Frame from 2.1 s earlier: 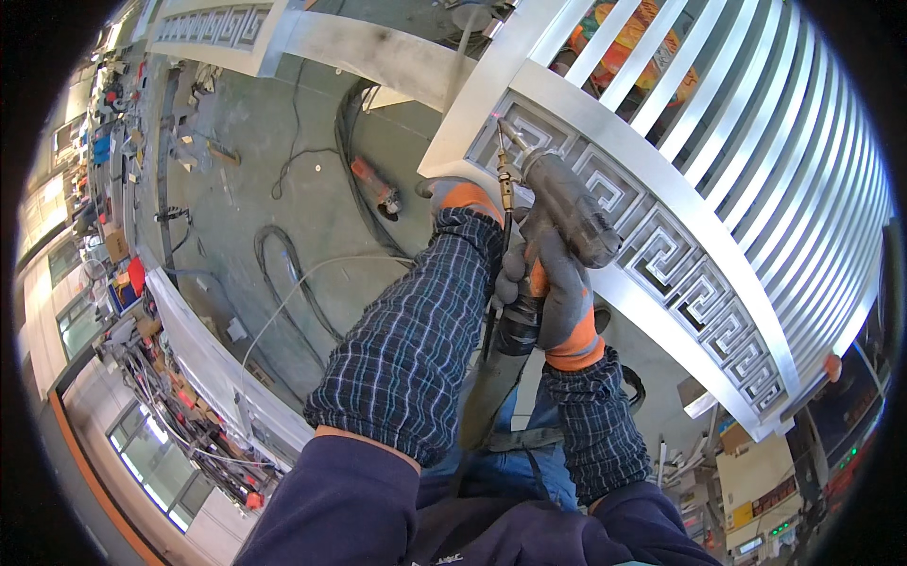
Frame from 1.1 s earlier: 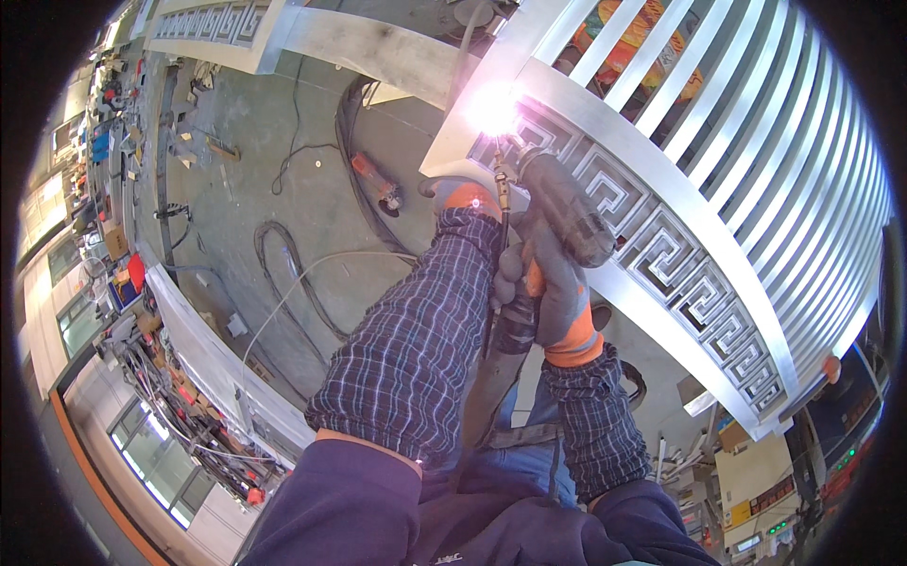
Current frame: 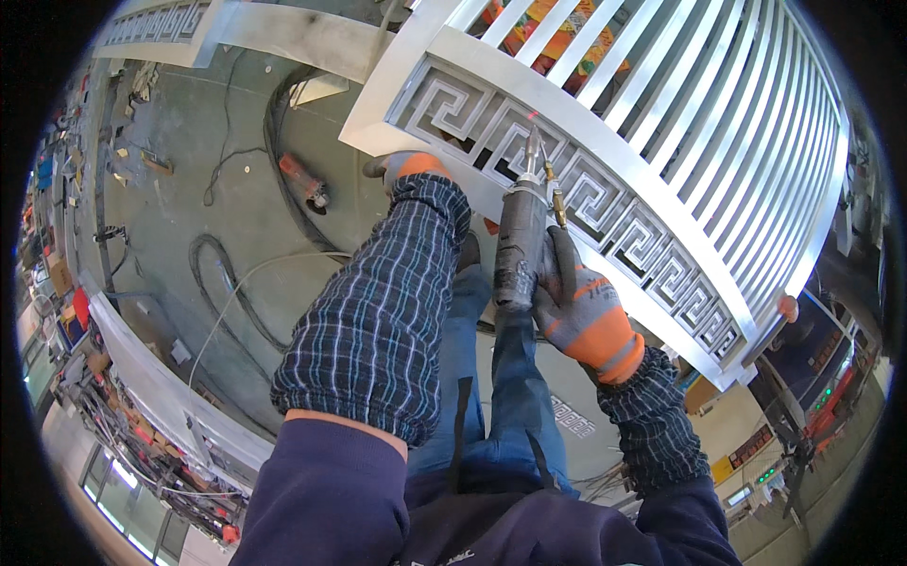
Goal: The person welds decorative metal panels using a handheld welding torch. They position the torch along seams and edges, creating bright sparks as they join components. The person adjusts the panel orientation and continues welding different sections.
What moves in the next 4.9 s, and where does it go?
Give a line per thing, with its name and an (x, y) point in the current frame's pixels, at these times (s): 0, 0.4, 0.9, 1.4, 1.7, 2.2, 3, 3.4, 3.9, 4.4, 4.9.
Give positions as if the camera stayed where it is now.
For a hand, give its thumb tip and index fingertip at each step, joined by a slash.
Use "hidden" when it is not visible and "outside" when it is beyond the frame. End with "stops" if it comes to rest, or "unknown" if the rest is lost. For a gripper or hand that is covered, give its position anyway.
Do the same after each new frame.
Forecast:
gray handheld laser welding torch: (522, 235) (521, 214) (529, 212) (533, 218) (556, 251) (587, 271) (594, 263) (599, 264) (610, 277) (607, 270) (610, 265)
left hand: (438, 192)/(425, 179) (430, 194)/(416, 178) (430, 187)/(417, 179) (424, 189)/(413, 180) (422, 187)/(406, 179) (411, 181)/(399, 176) (398, 188)/(393, 181) (407, 186)/(398, 182) (402, 184)/(395, 175) stops
right hand: (534, 297)/(550, 266) (536, 265)/(551, 241) (554, 262)/(558, 229) (549, 266)/(563, 238) (572, 304)/(583, 274) (599, 326)/(612, 311) (608, 308)/(618, 274) (612, 308)/(624, 266) (620, 319)/(633, 268) (618, 318)/(625, 287) (621, 311)/(630, 270)

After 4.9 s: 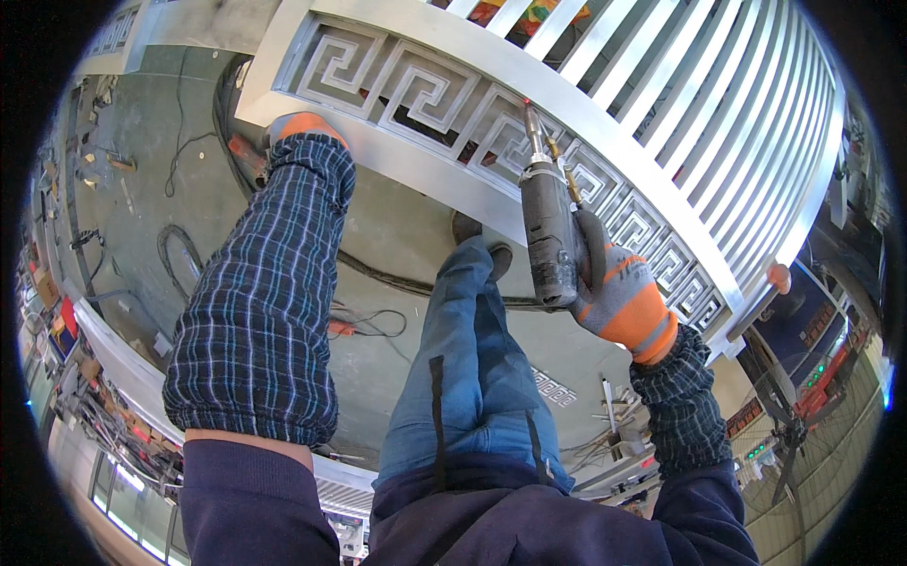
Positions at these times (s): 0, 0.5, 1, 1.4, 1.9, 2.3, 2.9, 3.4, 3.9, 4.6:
gray handheld laser welding torch: (547, 225) (555, 224) (564, 233) (616, 292) (610, 268) (610, 263) (614, 267) (624, 284) (603, 266) (605, 268)
left hand: (324, 148)/(315, 141) (320, 157)/(318, 147) (322, 147)/(316, 141) (432, 181)/(410, 165) (429, 194)/(412, 177) (424, 193)/(407, 178) (418, 200)/(401, 187) (421, 187)/(404, 175) (427, 191)/(410, 179) (415, 191)/(398, 179)
right hand: (562, 282)/(574, 231) (569, 276)/(580, 233) (582, 293)/(590, 245) (624, 349)/(636, 309) (620, 322)/(633, 297) (623, 321)/(635, 290) (625, 319)/(635, 272) (631, 336)/(642, 298) (619, 329)/(635, 295) (619, 324)/(632, 287)

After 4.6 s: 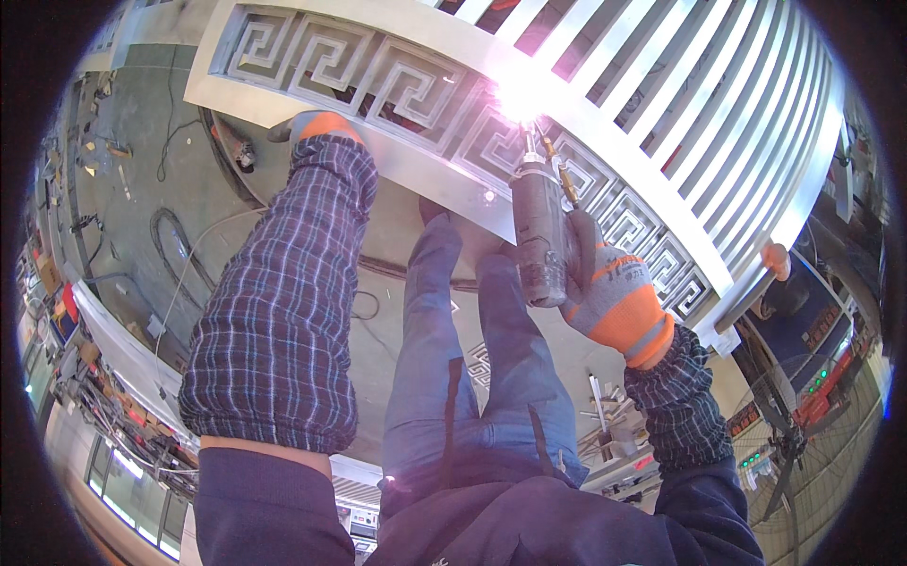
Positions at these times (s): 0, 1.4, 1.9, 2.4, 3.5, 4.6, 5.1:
gray handheld laser welding torch: (537, 226) (587, 268) (595, 270) (600, 276) (594, 269) (589, 316) (585, 170)
left hand: (345, 157)/(332, 147) (327, 141)/(315, 133) (324, 145)/(315, 137) (323, 148)/(314, 139) (326, 142)/(318, 131) (334, 146)/(323, 139) (350, 153)/(333, 150)
right hand: (554, 292)/(574, 250) (596, 325)/(616, 297) (603, 321)/(617, 279) (608, 330)/(623, 287) (601, 326)/(623, 299) (608, 380)/(615, 307) (622, 273)/(585, 231)

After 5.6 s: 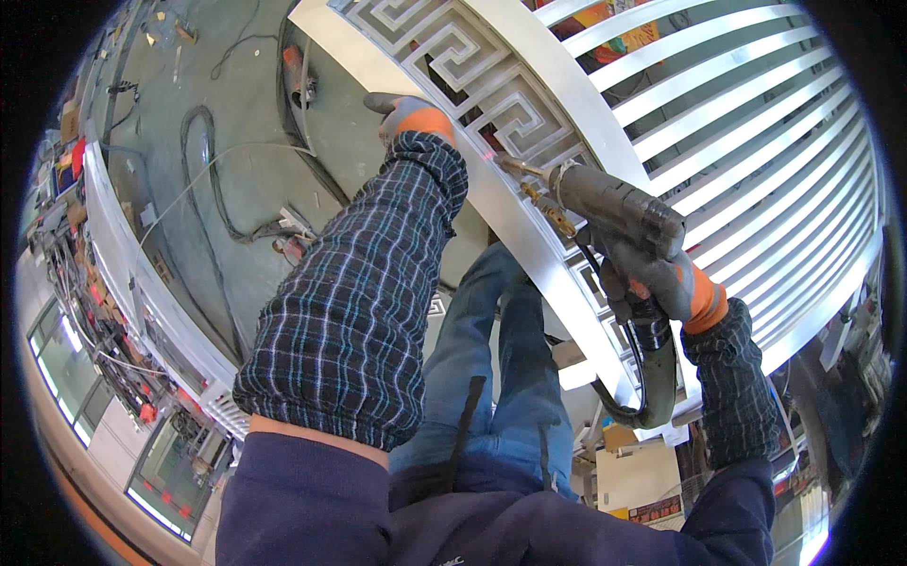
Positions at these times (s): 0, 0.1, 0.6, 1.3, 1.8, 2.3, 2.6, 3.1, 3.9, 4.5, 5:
gray handheld laser welding torch: (609, 204) (608, 203) (603, 206) (610, 212) (619, 210) (606, 206) (604, 208) (637, 216) (543, 97) (532, 100) (538, 105)
left hand: (427, 123)/(404, 121) (429, 115)/(406, 119) (432, 129)/(410, 117) (420, 134)/(401, 113) (425, 133)/(405, 109) (427, 128)/(395, 122) (418, 119)/(390, 121) (426, 143)/(408, 114) (394, 110)/(411, 131) (417, 118)/(405, 135) (434, 116)/(419, 132)
right hand: (622, 257)/(593, 216) (624, 257)/(593, 216) (621, 256)/(593, 226) (619, 276)/(595, 252) (633, 269)/(601, 238) (616, 259)/(597, 254) (620, 264)/(599, 252) (650, 284)/(623, 234) (558, 139)/(536, 146) (541, 148)/(523, 143) (548, 155)/(534, 161)

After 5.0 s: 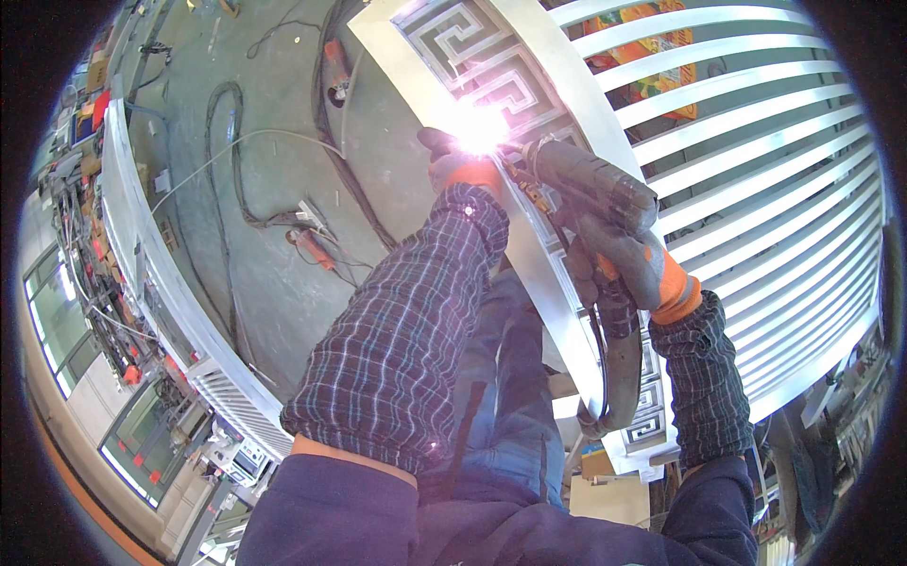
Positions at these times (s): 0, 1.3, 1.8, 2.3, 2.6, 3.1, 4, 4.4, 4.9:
gray handheld laser welding torch: (587, 180) (643, 387) (637, 345) (642, 340) (644, 338) (645, 343) (651, 399) stops
left hand: (475, 149)/(457, 160) (519, 246)/(508, 223) (520, 250)/(507, 222) (542, 229)/(497, 220) (559, 226)/(545, 214) (559, 231)/(549, 213) (482, 225)/(471, 202) (493, 240)/(487, 215) (491, 232)/(483, 207)
right hand: (588, 231)/(572, 230) (638, 444)/(627, 408) (639, 398)/(622, 355) (648, 389)/(624, 361) (649, 386)/(626, 360) (652, 388)/(629, 370) (652, 438)/(636, 406) (649, 436)/(636, 421) (648, 440)/(636, 405)

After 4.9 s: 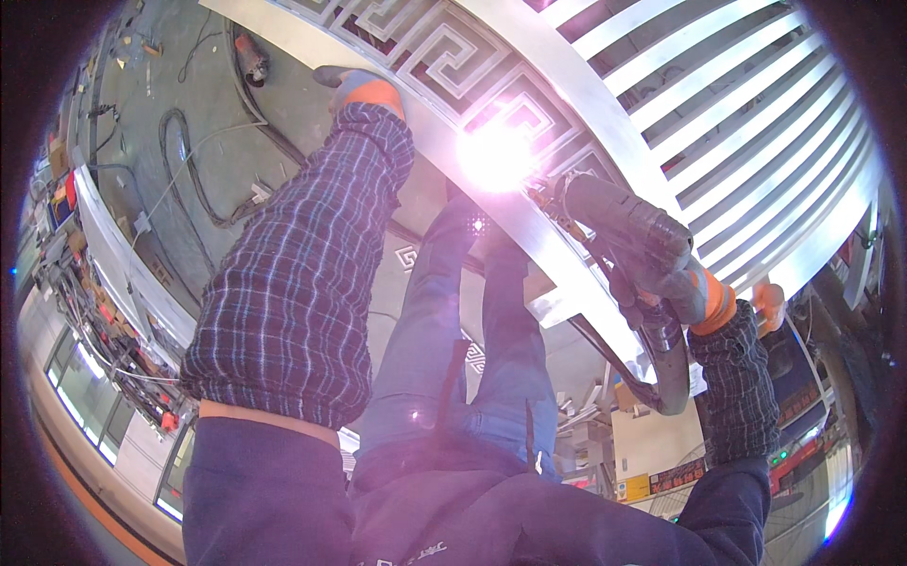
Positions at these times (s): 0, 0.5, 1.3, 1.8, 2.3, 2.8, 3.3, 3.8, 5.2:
gray handheld laser welding torch: (621, 221) (626, 227) (661, 296) (658, 293) (655, 294) (660, 299) (668, 318) (606, 309) (600, 284)
right hand: (641, 286)/(607, 241) (648, 283)/(615, 257) (676, 345)/(649, 306) (671, 341)/(643, 299) (675, 340)/(642, 307) (677, 337)/(646, 310) (674, 367)/(657, 344) (607, 362)/(624, 310) (600, 333)/(619, 288)

